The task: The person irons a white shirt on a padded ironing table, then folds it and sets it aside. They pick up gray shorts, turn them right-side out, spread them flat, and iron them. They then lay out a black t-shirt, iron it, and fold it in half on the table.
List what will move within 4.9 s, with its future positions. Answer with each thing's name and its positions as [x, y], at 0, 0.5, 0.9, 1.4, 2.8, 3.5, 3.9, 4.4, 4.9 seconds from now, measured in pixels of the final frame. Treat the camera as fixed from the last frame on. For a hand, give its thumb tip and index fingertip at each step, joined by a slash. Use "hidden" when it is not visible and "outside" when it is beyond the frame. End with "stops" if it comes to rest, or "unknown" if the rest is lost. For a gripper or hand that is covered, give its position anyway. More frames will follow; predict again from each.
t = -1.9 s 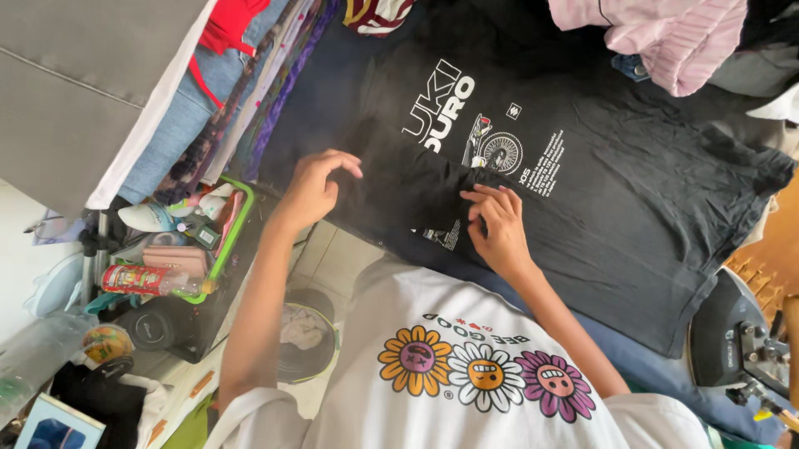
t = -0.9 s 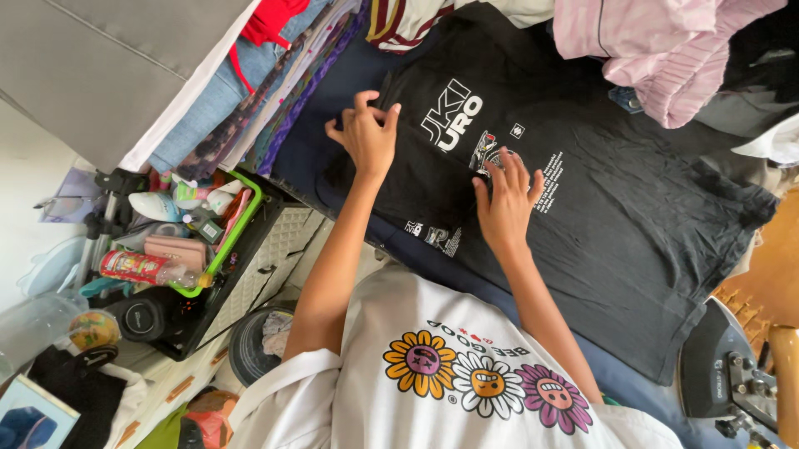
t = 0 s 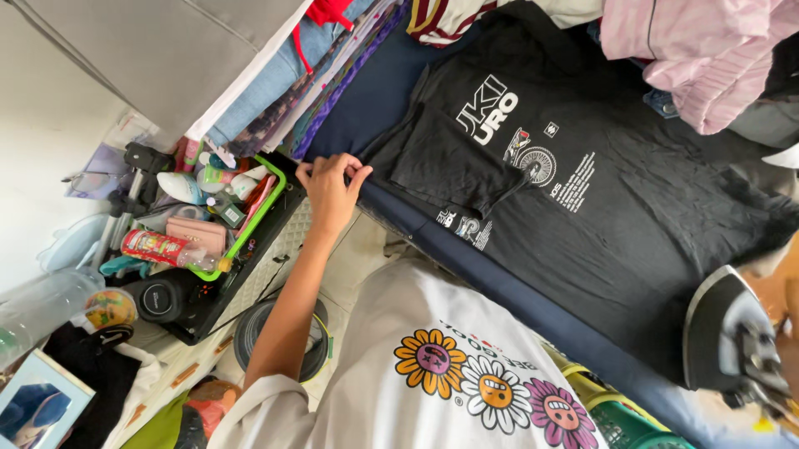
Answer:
black printed t-shirt: [574, 200] [574, 200] [574, 200] [587, 205] [541, 236] [525, 240] [535, 235] [544, 230] [548, 221]
steam iron with wooden handle: [737, 339] [434, 159] [569, 264] [731, 402] [753, 377] stops
left hand: [367, 167]/[354, 170] [321, 161]/[317, 161] [342, 151]/[344, 146] [482, 66]/[477, 31] [448, 70]/[426, 75] [414, 59]/[403, 80] [429, 65]/[410, 55] [412, 135]/[409, 106] [396, 175]/[387, 144]
right hand: [740, 324]/[755, 339] [460, 127]/[464, 122] [609, 270]/[612, 256] [742, 392]/[771, 405] [740, 271]/[759, 276] [732, 295]/[726, 315] [722, 296]/[739, 306] [627, 237]/[662, 226] [446, 205]/[447, 195]

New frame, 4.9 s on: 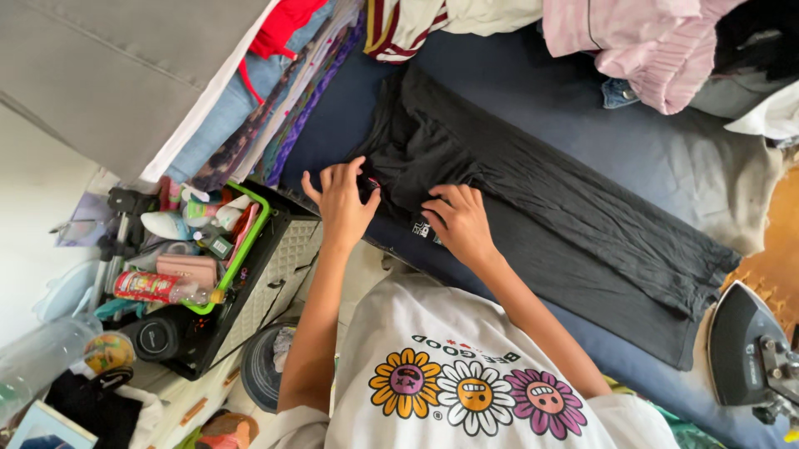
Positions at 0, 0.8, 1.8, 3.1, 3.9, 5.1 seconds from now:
left hand: [375, 191]/[362, 162] [349, 191]/[348, 183] [367, 160]/[369, 147] [395, 168]/[393, 126] [393, 81]/[402, 98] [429, 133]/[420, 91]
right hand: [426, 214]/[426, 204] [451, 230]/[448, 218] [463, 186]/[453, 164] [492, 205]/[486, 198] [508, 133]/[510, 131] [448, 183]/[479, 138]

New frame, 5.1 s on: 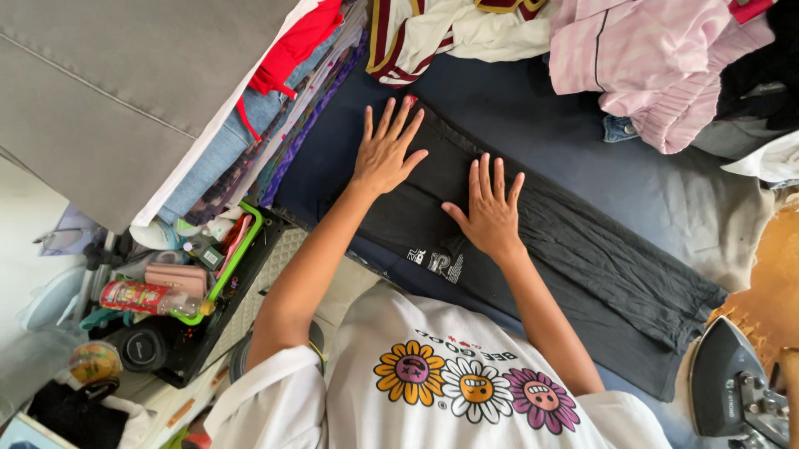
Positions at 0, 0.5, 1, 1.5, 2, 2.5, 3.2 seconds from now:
black printed t-shirt: [518, 243] [520, 244] [520, 252] [517, 251] [507, 253] stops
left hand: [428, 151]/[421, 108] [379, 156]/[361, 159] [380, 139]/[370, 140] [376, 142]/[361, 137] [392, 94]/[378, 107] [388, 80]/[379, 96] [389, 93]/[379, 109]
right hand: [445, 202]/[478, 160] [606, 303]/[612, 290] [671, 344]/[674, 338] [664, 345]/[670, 326] [649, 279]/[690, 274] [712, 283]/[738, 294] [703, 293]/[724, 300]

